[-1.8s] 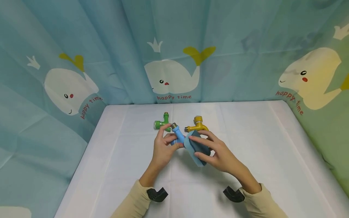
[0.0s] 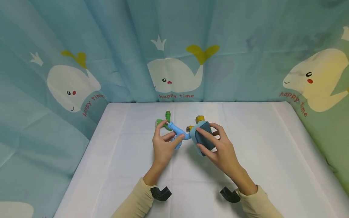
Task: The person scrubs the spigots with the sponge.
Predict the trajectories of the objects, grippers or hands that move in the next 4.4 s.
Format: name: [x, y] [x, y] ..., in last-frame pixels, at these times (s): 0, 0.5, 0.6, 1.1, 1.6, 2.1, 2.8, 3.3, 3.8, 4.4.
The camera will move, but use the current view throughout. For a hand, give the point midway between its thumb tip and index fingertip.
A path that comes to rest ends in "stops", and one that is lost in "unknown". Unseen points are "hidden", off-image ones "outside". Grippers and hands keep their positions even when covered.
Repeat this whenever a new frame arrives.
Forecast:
blue spigot: [179, 133] [181, 134] [183, 135] [215, 131] [236, 130] stops
blue sponge: [202, 137] [204, 137] [214, 134] [251, 144] [268, 152] [268, 154] [265, 152] [261, 150] [259, 151] [250, 152]
left hand: [175, 127] [178, 128] [180, 128] [213, 127] [235, 126] [237, 125] [222, 123] [201, 124] [202, 124] [199, 125]
right hand: [196, 139] [201, 138] [210, 134] [251, 142] [270, 148] [270, 149] [266, 147] [262, 146] [259, 147] [250, 148]

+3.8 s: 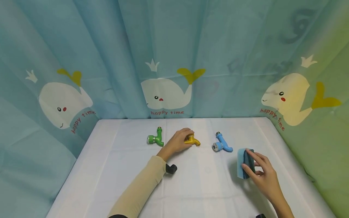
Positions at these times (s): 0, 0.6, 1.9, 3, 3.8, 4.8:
yellow spigot: [192, 140] [193, 138] [208, 138] [205, 144] [205, 150] [193, 143]
blue sponge: [245, 163] [238, 164] [205, 153] [204, 154] [205, 157] [198, 152]
left hand: [193, 139] [190, 140] [196, 143] [190, 150] [190, 153] [184, 146]
right hand: [246, 159] [237, 160] [205, 149] [200, 150] [199, 153] [195, 151]

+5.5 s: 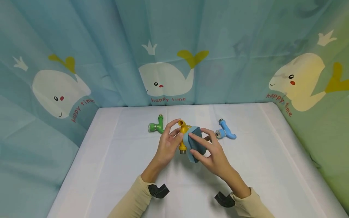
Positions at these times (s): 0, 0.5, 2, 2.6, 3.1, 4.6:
yellow spigot: [183, 136] [182, 133] [185, 140] [185, 143] stops
blue sponge: [195, 144] [199, 145] [202, 135] [203, 132] [201, 134] [200, 138]
left hand: [181, 128] [180, 125] [185, 133] [189, 139] [188, 135] [185, 135]
right hand: [191, 144] [192, 146] [199, 133] [196, 135] stops

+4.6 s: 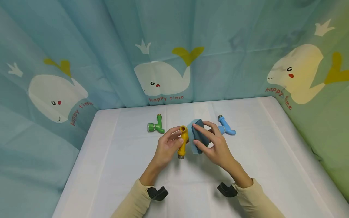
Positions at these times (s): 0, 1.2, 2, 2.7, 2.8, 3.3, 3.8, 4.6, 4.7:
yellow spigot: [183, 142] [181, 137] [177, 132] [177, 129] [177, 130] [180, 135] [181, 136] [182, 141] [182, 140]
blue sponge: [198, 136] [196, 141] [195, 142] [193, 143] [193, 143] [201, 141] [202, 141] [203, 142] [200, 144]
left hand: [183, 134] [179, 128] [173, 123] [173, 124] [174, 125] [174, 131] [175, 134] [177, 138] [178, 139]
right hand: [195, 134] [191, 140] [191, 141] [193, 140] [194, 140] [202, 136] [201, 136] [196, 138] [195, 139]

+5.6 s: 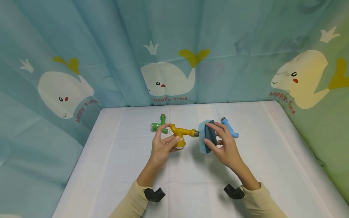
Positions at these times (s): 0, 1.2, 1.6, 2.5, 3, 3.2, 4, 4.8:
blue sponge: [207, 136] [201, 134] [196, 134] [201, 133] [200, 133] [199, 133] [197, 139] [197, 140]
left hand: [175, 131] [178, 131] [181, 133] [184, 133] [182, 133] [181, 133] [179, 132] [177, 131]
right hand: [206, 135] [194, 133] [191, 134] [196, 132] [195, 132] [194, 133] [191, 139] [193, 139]

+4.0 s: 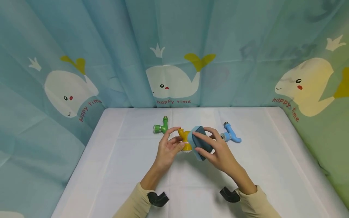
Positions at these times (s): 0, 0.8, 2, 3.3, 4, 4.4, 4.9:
yellow spigot: [185, 138] [184, 138] [191, 150] [188, 145] [185, 141] [184, 137] [183, 137]
left hand: [182, 135] [180, 134] [191, 147] [188, 144] [182, 135] [180, 134] [180, 133]
right hand: [194, 143] [196, 142] [198, 145] [199, 145] [198, 142] [198, 138] [203, 136]

